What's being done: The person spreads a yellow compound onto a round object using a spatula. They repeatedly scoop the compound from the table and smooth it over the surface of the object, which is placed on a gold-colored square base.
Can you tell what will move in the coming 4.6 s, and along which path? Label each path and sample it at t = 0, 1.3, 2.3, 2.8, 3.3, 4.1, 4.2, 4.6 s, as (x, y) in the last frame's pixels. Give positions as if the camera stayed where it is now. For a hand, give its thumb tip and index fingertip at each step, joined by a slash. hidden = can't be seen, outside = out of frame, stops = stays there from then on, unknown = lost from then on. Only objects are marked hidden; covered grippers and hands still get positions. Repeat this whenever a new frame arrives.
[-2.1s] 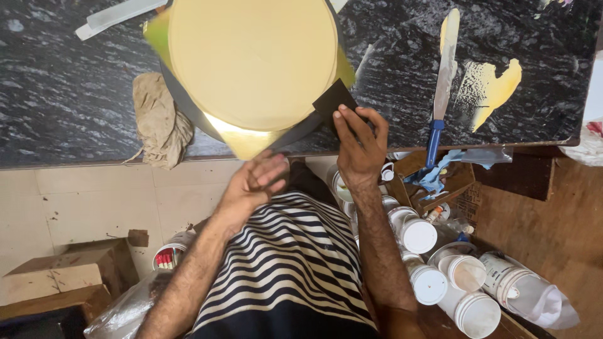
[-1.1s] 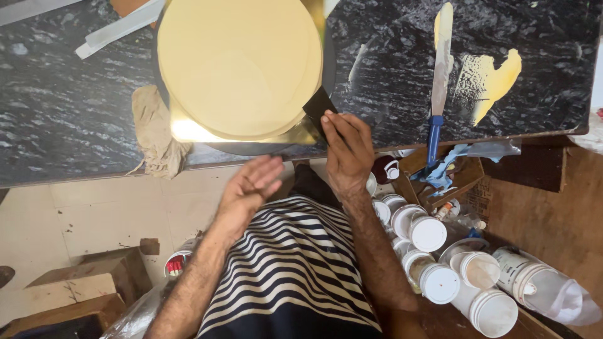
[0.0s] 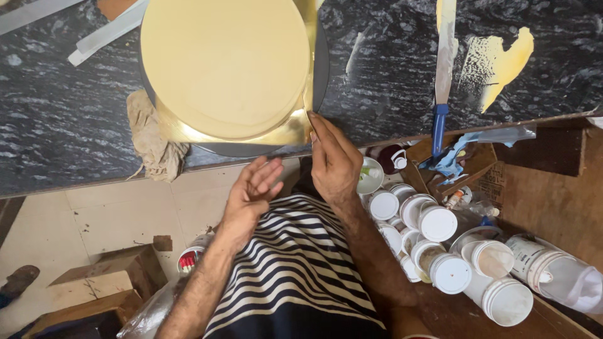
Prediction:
round yellow cake on gold board and turntable: (226, 59) (234, 49) (202, 77) (215, 82) (212, 77) (198, 95) (194, 96) (190, 95)
black rectangular scraper: (309, 113) (411, 78) outside outside stops
white triangular icing comb: outside outside outside outside (373, 84) (307, 119) stops
left hand: (266, 210)/(265, 159) (196, 156)/(197, 129) (206, 167)/(204, 158) (177, 150)/(185, 141) (236, 177)/(227, 167) (210, 196)/(193, 158) (232, 209)/(217, 168) (205, 200)/(183, 162)
right hand: (317, 133)/(315, 114) (412, 101)/(418, 87) outside (317, 7)/outside (382, 96)/(383, 89) (310, 141)/(318, 126) (308, 144)/(316, 129) (309, 147)/(318, 131)

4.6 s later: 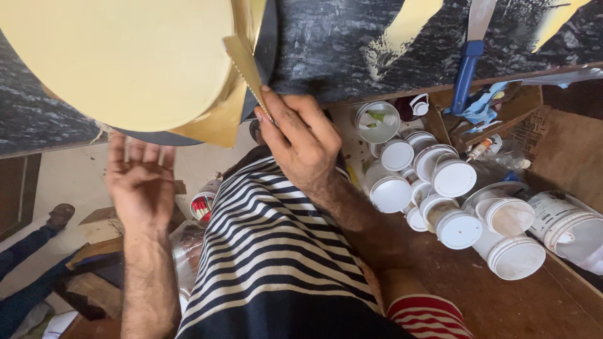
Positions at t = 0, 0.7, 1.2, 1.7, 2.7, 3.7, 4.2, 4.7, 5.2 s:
round yellow cake on gold board and turntable: (115, 36) (112, 24) (110, 21) outside (146, 6) outside outside (151, 3) (148, 3)
black rectangular scraper: outside outside outside outside outside outside outside (260, 8) (265, 18)
white triangular icing comb: (247, 74) (244, 74) (240, 72) (239, 72) outside outside stops
left hand: (155, 169)/(125, 124) (179, 165)/(157, 136) (185, 174)/(166, 138) (203, 182)/(204, 134) (111, 104)/(128, 88) (65, 58)/(83, 51) (30, 8)/(59, 7) (223, 163)/(224, 134) (218, 182)/(211, 132)
right hand: (260, 108)/(266, 86) (259, 111)/(265, 88) (256, 112)/(259, 90) (260, 118)/(263, 97) outside outside outside (290, 8)/outside (290, 19)/(299, 10)

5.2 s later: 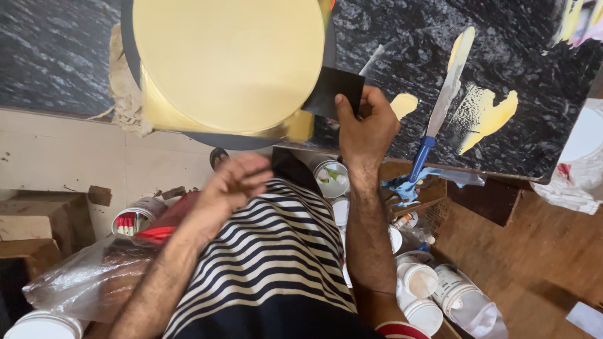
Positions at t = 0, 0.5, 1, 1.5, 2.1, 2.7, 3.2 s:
round yellow cake on gold board and turntable: (228, 49) (224, 49) (230, 50) (197, 65) (176, 69) (180, 65) (177, 63)
black rectangular scraper: (334, 94) (329, 106) (412, 49) (333, 108) (328, 102) (329, 98) (329, 94)
left hand: (240, 200)/(243, 157) (207, 174)/(193, 131) (195, 176)/(180, 131) (160, 168)/(144, 124) (166, 178)/(147, 135) (174, 178)/(154, 136) (177, 179)/(158, 137)
right hand: (341, 95)/(348, 91) (334, 112)/(340, 107) (413, 50)/(409, 36) (337, 133)/(344, 127) (328, 127)/(336, 118) stops

